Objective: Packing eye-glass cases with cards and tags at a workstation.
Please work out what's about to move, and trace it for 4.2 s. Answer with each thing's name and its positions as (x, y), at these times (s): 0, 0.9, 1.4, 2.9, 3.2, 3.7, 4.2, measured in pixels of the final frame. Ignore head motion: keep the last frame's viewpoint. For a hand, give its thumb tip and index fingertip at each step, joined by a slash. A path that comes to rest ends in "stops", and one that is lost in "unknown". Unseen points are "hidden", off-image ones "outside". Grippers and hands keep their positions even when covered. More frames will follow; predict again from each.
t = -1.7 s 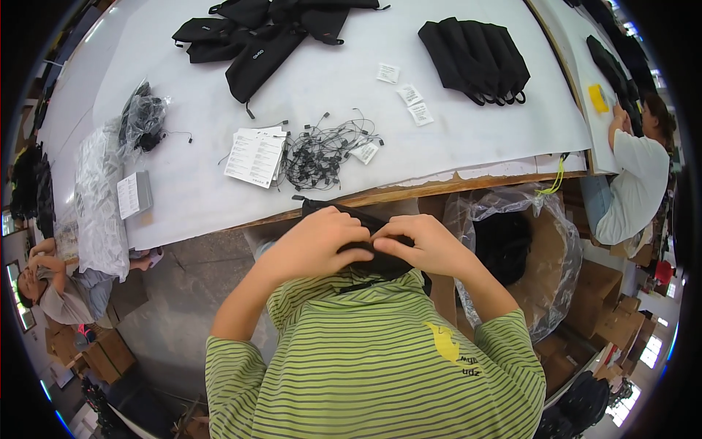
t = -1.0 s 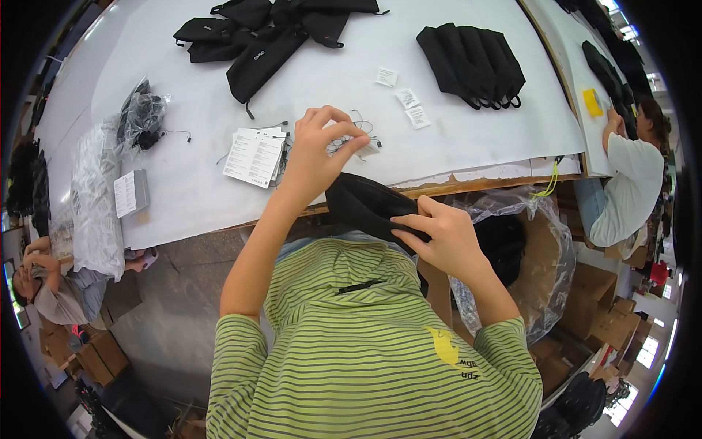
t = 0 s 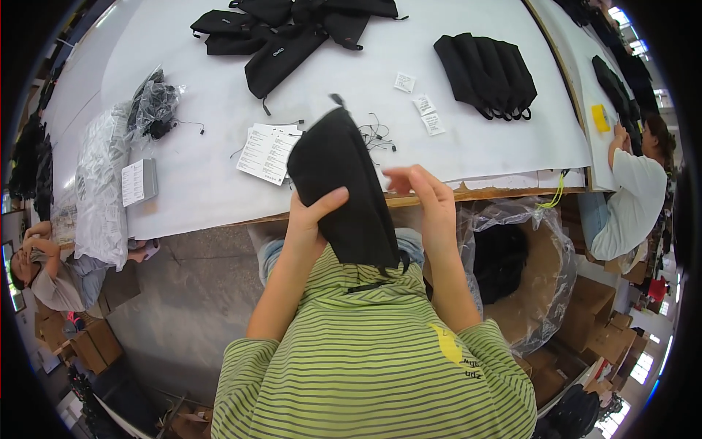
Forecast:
black zippered glasses case: (343, 189) (311, 173) (355, 189) (521, 77) (529, 80) (533, 75) (533, 75)
black and white printed hang tag: (264, 155) (264, 155) (264, 155) (264, 155) (264, 155) (267, 153) (281, 151)
left hand: (338, 189)/(332, 164) (298, 151)/(312, 146) (300, 191)/(260, 148) (275, 180)/(282, 180) (270, 176)/(274, 172) (258, 161)/(233, 143) (274, 155)/(256, 146)
right hand: (414, 171)/(392, 172) (363, 236)/(368, 219) (394, 206)/(391, 162) (533, 93)/(539, 86) (542, 93)/(542, 94) (418, 110)/(420, 107) (355, 119)/(361, 120)

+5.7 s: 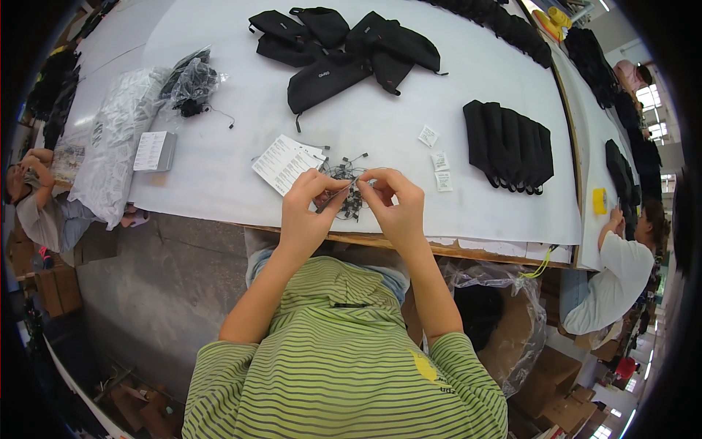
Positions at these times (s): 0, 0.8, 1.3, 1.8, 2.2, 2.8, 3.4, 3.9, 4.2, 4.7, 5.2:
black zippered glasses case: (326, 83) (326, 83) (323, 83) (327, 83) (349, 126) (351, 139) stops
black and white printed hang tag: (327, 195) (339, 221) (402, 135) (448, 165) (421, 176) (371, 196) (381, 208) (359, 227) (357, 229) (352, 229) (347, 226)
black tag string with clasp: (355, 182) (355, 193) (418, 143) (458, 175) (388, 172) (368, 175) (385, 183) (389, 184) (384, 184) (381, 184) (365, 189)
left hand: (346, 194)/(343, 185) (350, 192)/(350, 195) (366, 90)/(364, 80) (374, 88)/(377, 82) (356, 166)/(358, 158) (318, 159)/(321, 158) (378, 190)/(373, 194) (379, 187)/(372, 192) (380, 191)/(373, 195) (374, 189)/(368, 195) (364, 183)/(359, 189)
right hand: (361, 185)/(366, 179) (359, 196)/(362, 192) (416, 140)/(412, 141) (467, 173)/(464, 174) (393, 179)/(395, 179) (397, 174)/(396, 168) (393, 180)/(396, 178) (400, 182)/(403, 178) (390, 184)/(390, 175) (391, 179)/(395, 169) (366, 197)/(367, 186)

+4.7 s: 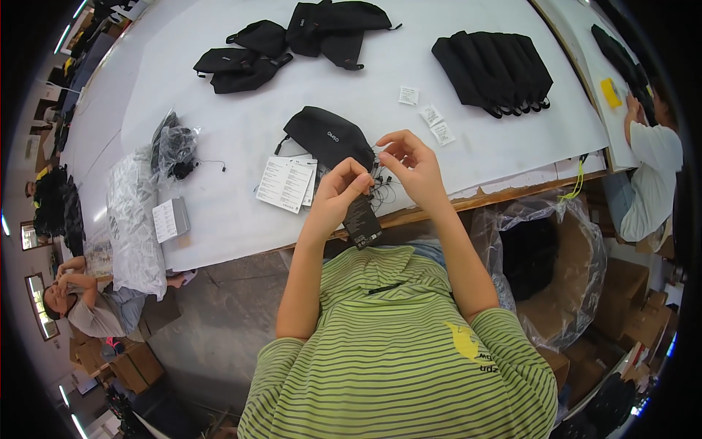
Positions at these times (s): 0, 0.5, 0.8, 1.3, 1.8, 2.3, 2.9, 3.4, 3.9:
black zippered glasses case: (329, 136) (329, 136) (329, 136) (329, 136) (329, 136) (326, 140) (339, 134) (340, 188) (337, 208)
black and white printed hang tag: (361, 222) (354, 221) (353, 220) (347, 225) (345, 227) (347, 228) (396, 220) hidden hidden
black tag string with clasp: (374, 166) (360, 178) (363, 182) (372, 186) (369, 196) (369, 194) hidden hidden hidden
left hand: (368, 175)/(366, 182) (354, 174)/(353, 181) (356, 176)/(353, 184) (370, 189)/(364, 189) (369, 195)/(355, 184) (371, 203)/(364, 198) (367, 205)/(363, 194) (330, 209)/(337, 196) (328, 223)/(334, 210)
right hand: (383, 156)/(383, 145) (366, 184)/(363, 173) (371, 181)/(370, 181) (376, 180)/(380, 188) (373, 191)/(379, 200) (359, 160)/(367, 166) (363, 149)/(368, 142) (389, 199)/(389, 190) (390, 213)/(389, 204)

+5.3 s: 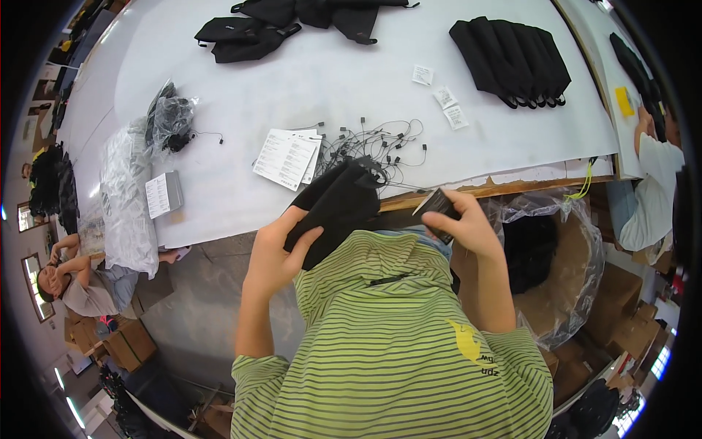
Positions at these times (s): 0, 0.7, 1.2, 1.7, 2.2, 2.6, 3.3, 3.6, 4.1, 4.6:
black zippered glasses case: (332, 211) (369, 256) (393, 243) (409, 243) (438, 202) (426, 174) (336, 143) (319, 143) (309, 148) (371, 175)
black and white printed hang tag: (438, 214) (447, 129) (395, 173) hidden hidden hidden hidden hidden hidden hidden
small white sachet: (444, 97) (444, 97) (444, 97) (444, 97) (431, 96) (433, 172) hidden hidden hidden hidden
left hand: (320, 232)/(308, 223) (356, 285)/(349, 269) (368, 265)/(363, 247) (413, 231)/(415, 215) (435, 99)/(443, 93) (407, 155)/(395, 120) (312, 144)/(329, 129) (298, 156)/(315, 132) (296, 159)/(307, 131) (361, 184)/(370, 144)
right hand: (421, 230)/(418, 204) (450, 133)/(437, 141) (412, 181)/(423, 191) (431, 261)/(431, 248) (464, 242)/(466, 229) (457, 209)/(458, 194) (436, 166)/(421, 160) (437, 175)/(429, 167) (409, 218)/(408, 187) (404, 146)/(387, 115)

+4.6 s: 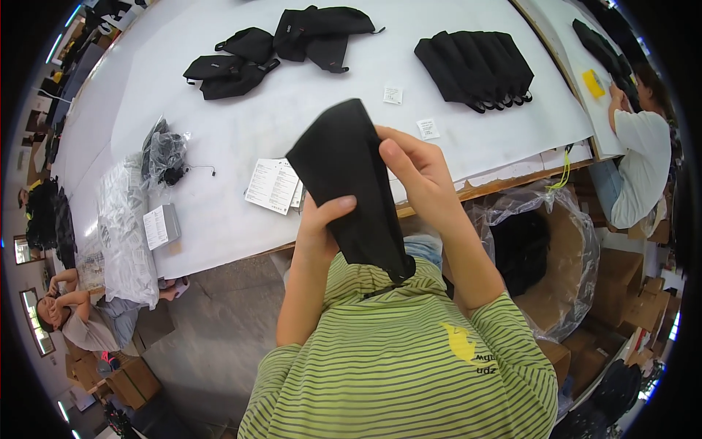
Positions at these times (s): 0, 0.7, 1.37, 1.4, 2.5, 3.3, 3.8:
black zippered glasses case: (351, 187) (374, 201) (379, 237) (378, 237) (323, 186) stops
left hand: (343, 195)/(349, 160) (366, 199)/(370, 180) (370, 221)/(388, 193) (371, 217)/(385, 191) (307, 137)/(315, 151) (309, 138)/(319, 151) (302, 143)/(316, 144)
right hand: (374, 153)/(358, 130) (406, 133)/(414, 132) (390, 178)/(398, 181) (389, 178)/(398, 181) (352, 269)/(359, 260) (352, 265)/(359, 256) (359, 257)/(364, 240)

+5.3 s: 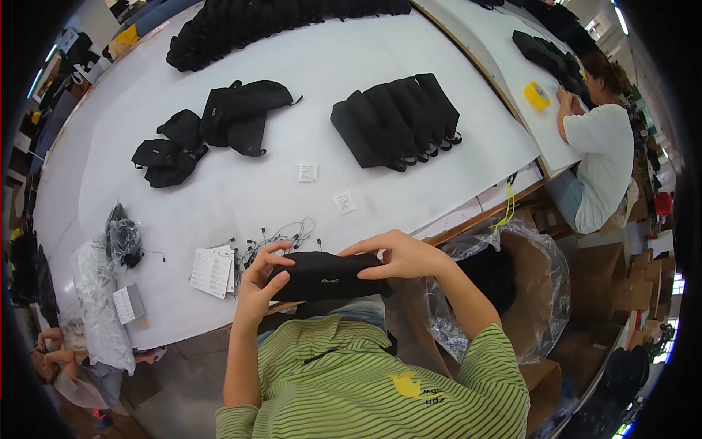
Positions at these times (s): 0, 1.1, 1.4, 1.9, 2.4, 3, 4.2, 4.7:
black zippered glasses case: (327, 277) (447, 103) stops
black zippered glasses case: (171, 173) (171, 173) (171, 173) (171, 173) (171, 173) (171, 173) (170, 175) (223, 201)
black and white printed hang tag: (209, 272) (209, 269) (212, 273) (229, 285) (237, 292) (238, 295) (317, 217) (309, 193)
black tag string with clasp: hidden hidden hidden (283, 284) (249, 262) (245, 274) (338, 212) hidden
left hand: (286, 275)/(287, 262) (200, 270)/(193, 272) (216, 270)/(200, 269) (245, 290)/(223, 279) (245, 289)/(235, 279) (240, 289)/(235, 287) (189, 161)/(181, 164) (239, 223)/(241, 206)
right hand: (364, 274)/(344, 251) (394, 179)/(394, 172) (316, 257)/(321, 247) (294, 292)/(291, 288) (251, 261)/(255, 255) (249, 278)/(252, 272) (334, 217)/(332, 221) (323, 196)/(321, 198)

